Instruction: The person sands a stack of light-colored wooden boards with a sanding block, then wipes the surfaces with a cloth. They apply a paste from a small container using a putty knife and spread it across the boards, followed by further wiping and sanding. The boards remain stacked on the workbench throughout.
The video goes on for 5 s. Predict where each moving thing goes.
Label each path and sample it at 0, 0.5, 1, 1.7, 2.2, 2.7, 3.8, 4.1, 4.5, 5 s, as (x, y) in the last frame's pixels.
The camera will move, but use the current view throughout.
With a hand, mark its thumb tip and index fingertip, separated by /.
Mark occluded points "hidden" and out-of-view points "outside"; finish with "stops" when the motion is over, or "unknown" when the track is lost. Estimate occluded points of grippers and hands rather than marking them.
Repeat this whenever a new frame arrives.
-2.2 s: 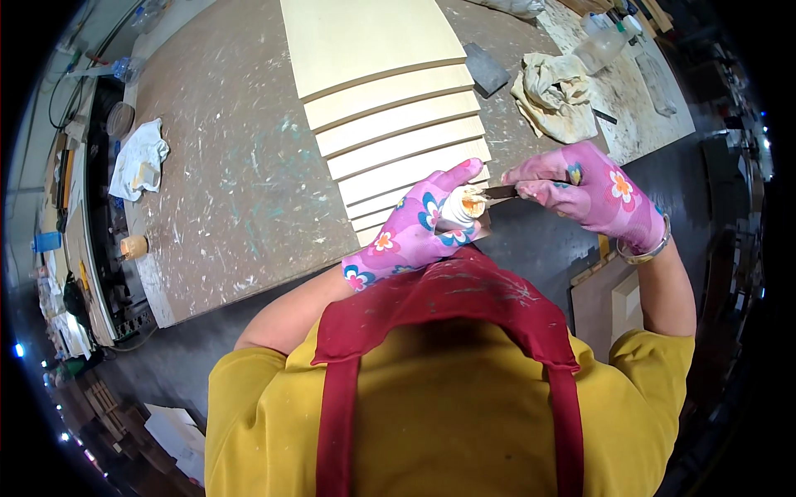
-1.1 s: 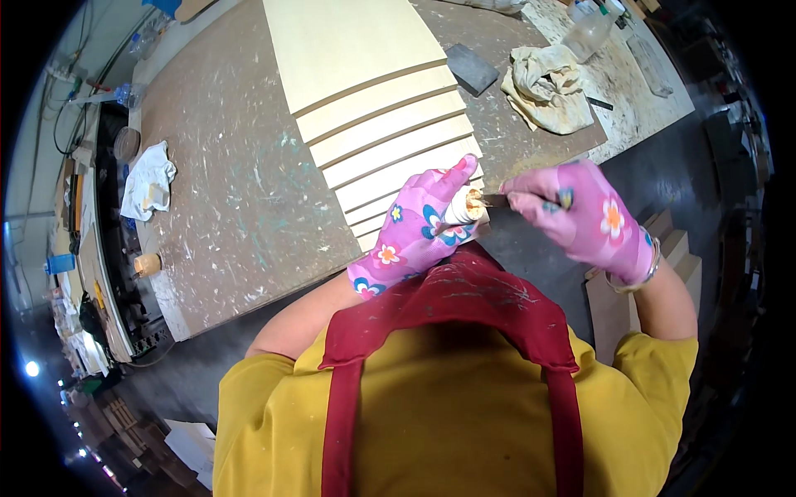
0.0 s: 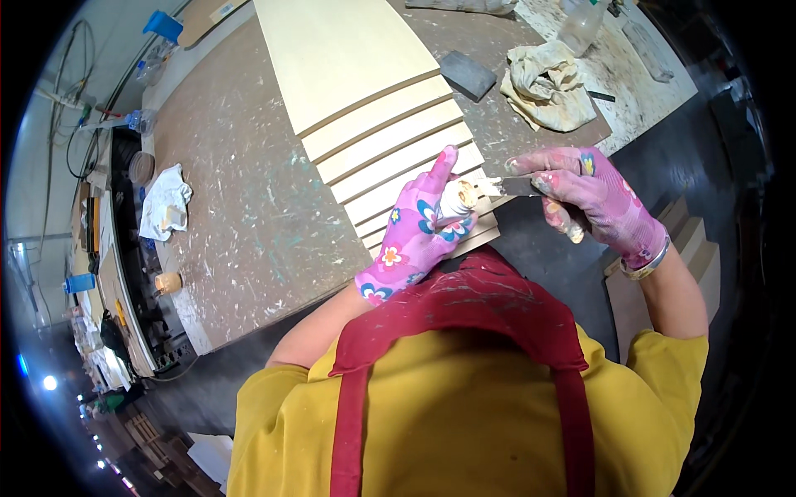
small white paste jar: (458, 199) (440, 188) (340, 67) (339, 66) (341, 67) hidden (337, 65) (336, 66) (333, 62) hidden
metal putty knife: (520, 186) (507, 181) (489, 104) (478, 113) (487, 113) (479, 111) (480, 109) (475, 101) (506, 104) (533, 153)
left hand: (468, 221)/(448, 146) (464, 216)/(426, 142) (375, 71)/(326, 34) stops
right hand: (540, 173)/(517, 173) (523, 185)/(498, 183) (497, 113)/(487, 95) (486, 120)/(480, 98) (495, 119)/(491, 113) (509, 131)/(480, 102) (495, 119)/(479, 99) (490, 114)/(477, 100) (516, 108)/(506, 97) (544, 161)/(532, 148)

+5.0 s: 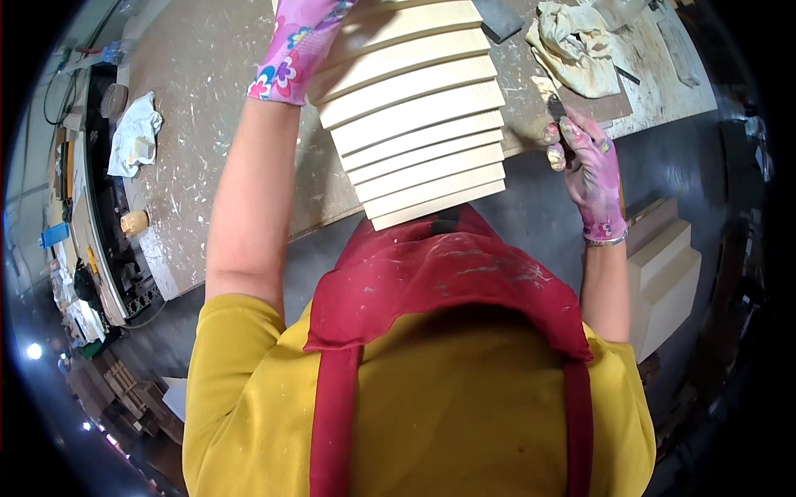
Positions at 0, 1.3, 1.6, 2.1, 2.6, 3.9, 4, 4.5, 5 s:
small white paste jar: hidden (426, 140) (436, 143) (480, 149) (554, 127) (553, 110) stops
metal putty knife: (556, 109) (467, 158) (467, 170) (536, 159) (614, 142) (580, 118) (581, 118) (583, 115) (589, 114)
left hand: outside (442, 178)/(410, 61) (446, 184)/(424, 77) (489, 182)/(478, 78) (572, 164)/(551, 78) (565, 132)/(569, 101) (565, 133)/(568, 101) (562, 134)/(567, 101) (561, 126)/(553, 75)
right hand: (568, 121)/(555, 104) (501, 196)/(465, 163) (504, 204)/(480, 176) (564, 165)/(543, 152) (628, 161)/(610, 139) (593, 114)/(582, 117) (594, 113)/(583, 117) (592, 109)/(585, 113) (592, 115)/(592, 125)

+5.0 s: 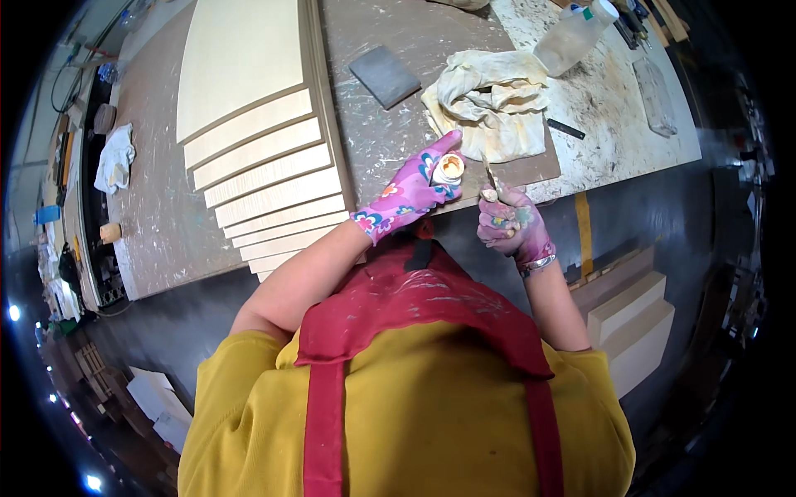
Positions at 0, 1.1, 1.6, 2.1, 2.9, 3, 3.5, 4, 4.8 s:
small white paste jar: (448, 170) (454, 177) (453, 177) (458, 177) (462, 189) (464, 189) (458, 185) (448, 179) (443, 183)
metal putty knife: (491, 180) (475, 188) (492, 164) (488, 170) (488, 198) (491, 201) (480, 195) (461, 185) (469, 183)
left hand: (456, 194)/(457, 136) (456, 192)/(460, 141) (459, 196)/(460, 151) (457, 196)/(467, 157) (461, 198)/(471, 163) (466, 203)/(474, 164) (459, 201)/(464, 157) (459, 200)/(460, 156) (446, 204)/(456, 165)
right hand: (498, 180)/(491, 194) (482, 194)/(477, 183) (510, 177)/(503, 154) (521, 192)/(499, 166) (503, 207)/(496, 193) (500, 209)/(494, 195) (492, 201)/(480, 186) (481, 218)/(470, 186) (488, 191)/(477, 177)

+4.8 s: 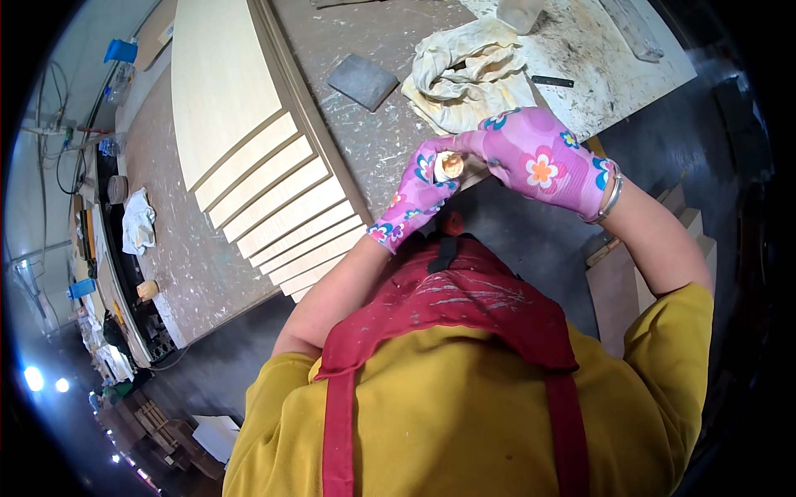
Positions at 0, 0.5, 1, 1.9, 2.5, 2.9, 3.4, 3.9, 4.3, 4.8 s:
small white paste jar: (448, 166) (450, 170) (453, 171) (436, 27) outside outside outside stops
metal putty knife: (465, 158) (463, 164) (468, 163) (540, 104) hidden hidden hidden hidden hidden hidden
stained cream cloth: (470, 75) (470, 75) (470, 75) (470, 75) (470, 75) (470, 75) (463, 80) (457, 129) (297, 114) (449, 94)
left hand: (456, 186)/(455, 146) (460, 186)/(458, 148) (457, 189)/(459, 148) (450, 46)/(425, 12) outside outside (213, 91)/(209, 66) (229, 82)/(233, 51) stops
right hand: (485, 160)/(471, 150) (485, 164)/(473, 163) (486, 159)/(478, 156) (542, 143)/(537, 117) (562, 235)/(561, 215) (545, 143)/(537, 122) (426, 64)/(426, 58) (453, 119)/(453, 100) (290, 150)/(273, 142) (437, 75)/(428, 69)

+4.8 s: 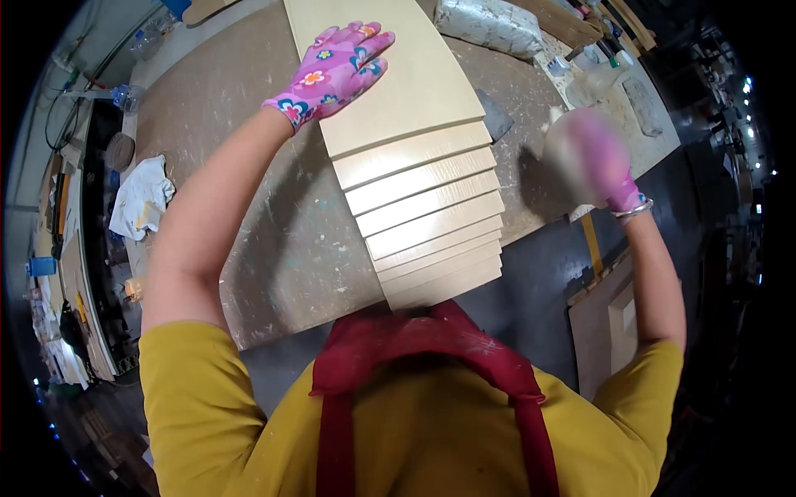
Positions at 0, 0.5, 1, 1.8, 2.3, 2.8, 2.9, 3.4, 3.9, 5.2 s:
stained cream cloth: (575, 152) (527, 209) (482, 258) (430, 226) (483, 187) (566, 147) (547, 142) (550, 152) (553, 163) (553, 163)
small yellowish sanding block: (149, 215) (149, 215) (149, 215) (149, 215) (149, 215) (149, 215) (149, 215) (149, 215) (155, 209) (222, 274)
left hand: (381, 66)/(386, 37) (377, 66)/(381, 35) (388, 63)/(390, 35) (384, 62)/(387, 33) (380, 64)/(385, 35) (372, 66)/(378, 37) (385, 65)/(388, 45) (215, 221)/(214, 187) (128, 292)/(131, 302) (202, 276)/(203, 253)
right hand: (572, 137)/(564, 130) (537, 176)/(540, 170) (489, 239)/(491, 225) (421, 219)/(422, 192) (446, 189)/(440, 177) (557, 121)/(561, 103) (548, 129)/(557, 101) (374, 166)/(356, 129) (159, 213)/(156, 190) (240, 266)/(235, 261)

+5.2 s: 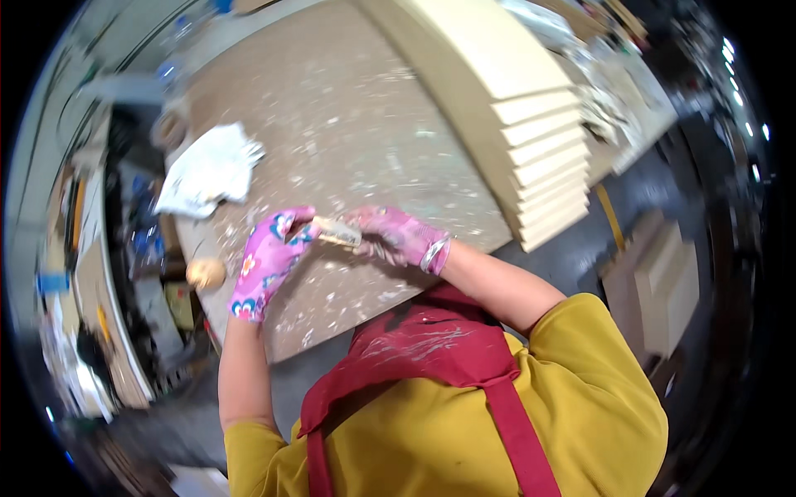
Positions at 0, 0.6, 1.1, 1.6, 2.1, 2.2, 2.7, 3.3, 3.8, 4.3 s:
small yellowish sanding block: (336, 232) (560, 246) (584, 223) (547, 254) (548, 232) (554, 228) (598, 207) (582, 201) (585, 215) (598, 190)
left hand: (318, 232)/(310, 211) (543, 139)/(534, 115) (515, 67)/(506, 44) (519, 68)/(507, 43) (520, 68)/(509, 43) (518, 69)/(507, 43) (519, 70)/(509, 45) (525, 70)/(512, 45) unknown
right hand: (357, 224)/(345, 222) (572, 252)/(550, 235) (580, 233)/(592, 214) (547, 271)/(557, 247) (548, 248)/(552, 224) (550, 249)/(554, 223) (596, 219)/(603, 204) (577, 216)/(585, 197) (582, 227)/(591, 211) (595, 201)/(603, 184)

